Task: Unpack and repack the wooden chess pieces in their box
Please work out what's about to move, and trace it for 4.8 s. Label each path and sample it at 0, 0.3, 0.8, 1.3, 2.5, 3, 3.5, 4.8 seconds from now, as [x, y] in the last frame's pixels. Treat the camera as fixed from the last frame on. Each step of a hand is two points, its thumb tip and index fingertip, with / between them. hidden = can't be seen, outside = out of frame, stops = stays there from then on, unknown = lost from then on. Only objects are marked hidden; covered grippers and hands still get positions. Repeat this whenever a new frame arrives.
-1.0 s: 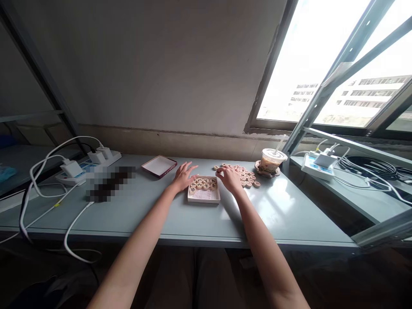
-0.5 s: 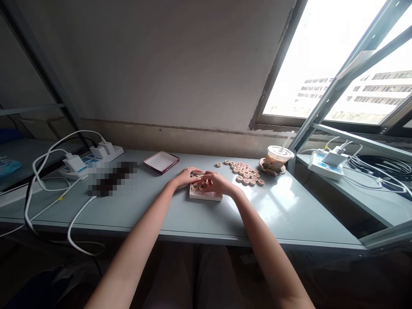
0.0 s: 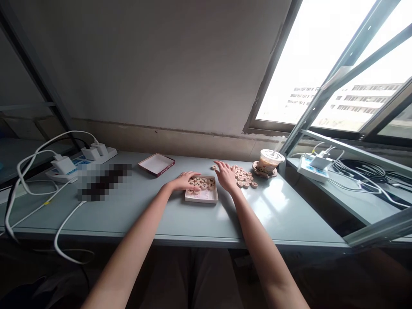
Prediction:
shallow chess box: [202, 190] [202, 190] [197, 192] [195, 188] [195, 185] stops
round wooden chess piece: [213, 168] [215, 172] [219, 178] [230, 193] [196, 184] stops
round wooden chess piece: hidden hidden hidden hidden hidden hidden [233, 181] [206, 184]
left hand: [200, 189]/[201, 175] [199, 190]/[202, 175] [194, 180]/[196, 178] [187, 174]/[189, 174] [196, 178]/[195, 172] [198, 185]/[195, 170] [195, 179]/[194, 171] [197, 183]/[194, 171]
right hand: [216, 169]/[213, 163] [217, 173]/[213, 171] [219, 177]/[213, 177] [221, 192]/[217, 182] [196, 185]/[194, 187] [204, 181]/[204, 172] [231, 180]/[231, 181] [204, 185]/[204, 187]

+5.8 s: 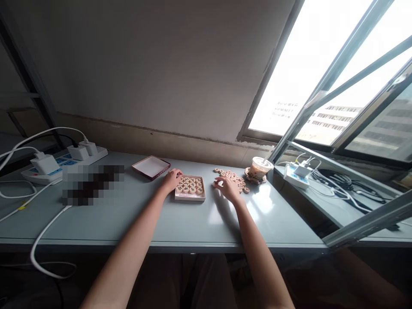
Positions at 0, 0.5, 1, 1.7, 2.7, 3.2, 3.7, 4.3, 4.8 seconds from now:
round wooden chess piece: [220, 183] [186, 192] [185, 192] [179, 192] stops
round wooden chess piece: hidden hidden hidden [214, 169] [209, 177] [211, 179] [200, 185] [194, 192] [190, 194]
right hand: [215, 182]/[215, 180] [183, 194]/[181, 191] [188, 189]/[185, 190] [217, 175]/[215, 169] [210, 181]/[206, 175] [209, 177]/[209, 177] [199, 190]/[197, 186] [196, 195]/[194, 195] [216, 183]/[215, 180]

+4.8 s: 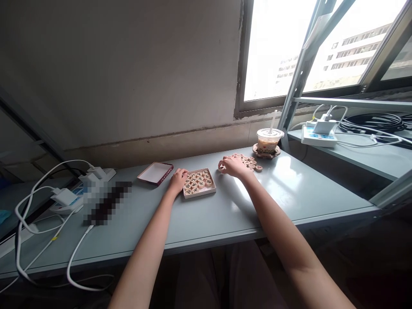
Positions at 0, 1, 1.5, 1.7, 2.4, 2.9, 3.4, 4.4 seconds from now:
round wooden chess piece: [221, 169] [204, 182] [203, 185] [209, 192] stops
round wooden chess piece: [227, 169] [227, 169] [227, 169] [227, 169] [211, 174] [210, 182] [211, 184] [216, 190]
right hand: [222, 171]/[220, 168] [208, 189]/[200, 185] [210, 188]/[200, 189] [208, 189]/[200, 187] [213, 180]/[213, 176] [211, 187]/[210, 183] [211, 181]/[210, 179] [215, 168]/[215, 166]

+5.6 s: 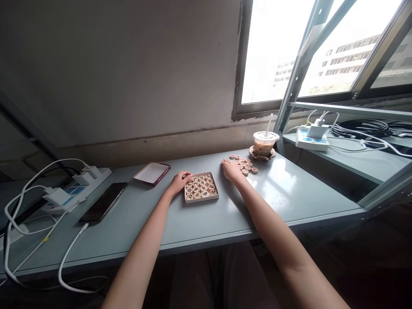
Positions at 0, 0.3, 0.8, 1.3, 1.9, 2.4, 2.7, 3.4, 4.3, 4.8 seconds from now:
round wooden chess piece: [224, 162] [215, 167] [196, 172] [194, 178] [189, 179] stops
round wooden chess piece: hidden hidden [219, 166] [219, 165] [202, 174] stops
round wooden chess piece: hidden hidden hidden hidden [231, 157] [231, 160] [230, 161] [210, 169] [208, 175] [208, 175]
round wooden chess piece: hidden hidden hidden hidden hidden hidden hidden hidden [231, 164] [215, 166]
right hand: [227, 166]/[222, 167] [218, 168]/[214, 170] [197, 176]/[194, 173] [218, 165]/[216, 165] [203, 177]/[200, 175] [217, 164]/[217, 159] [226, 163]/[230, 157] [209, 172]/[209, 170] [227, 164]/[234, 158] [214, 173]/[213, 163]

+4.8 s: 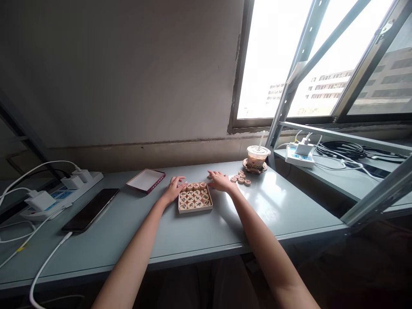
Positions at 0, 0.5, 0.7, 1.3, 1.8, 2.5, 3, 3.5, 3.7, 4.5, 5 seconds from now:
round wooden chess piece: [210, 177] [214, 176] [208, 175] [183, 189] [182, 194] [185, 191] stops
round wooden chess piece: hidden hidden hidden [216, 184] [215, 183] [209, 179] [195, 186] stops
round wooden chess piece: hidden hidden hidden hidden hidden hidden hidden hidden [217, 181] [201, 185] [202, 186]
left hand: [185, 182]/[184, 180] [183, 193]/[175, 201] [184, 195]/[176, 202] [184, 184]/[177, 201] [187, 195]/[174, 201] [183, 200]/[177, 206] [188, 194]/[177, 200] stops
right hand: [208, 183]/[208, 173] [212, 176]/[212, 178] [203, 176]/[204, 177] [183, 193]/[184, 190] [214, 181]/[215, 178] [208, 181]/[209, 181] [196, 192]/[195, 189] [206, 179]/[204, 175] [217, 179]/[219, 177] [201, 191]/[201, 186] [202, 187]/[200, 182]

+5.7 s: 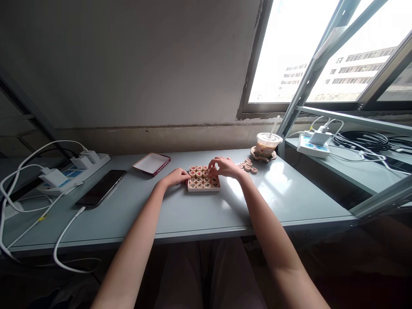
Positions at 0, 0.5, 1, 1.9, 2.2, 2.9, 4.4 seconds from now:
left hand: [191, 179]/[183, 182] [199, 179]/[183, 181] [199, 180]/[183, 181] [199, 178]/[183, 181] [199, 178]/[183, 182] [191, 180]/[184, 185] [189, 176]/[183, 183]
right hand: [209, 175]/[210, 170] [208, 176]/[208, 170] [211, 171]/[211, 168] [208, 175]/[205, 162] [215, 172]/[215, 162] [217, 170]/[215, 166] [225, 168]/[224, 164]

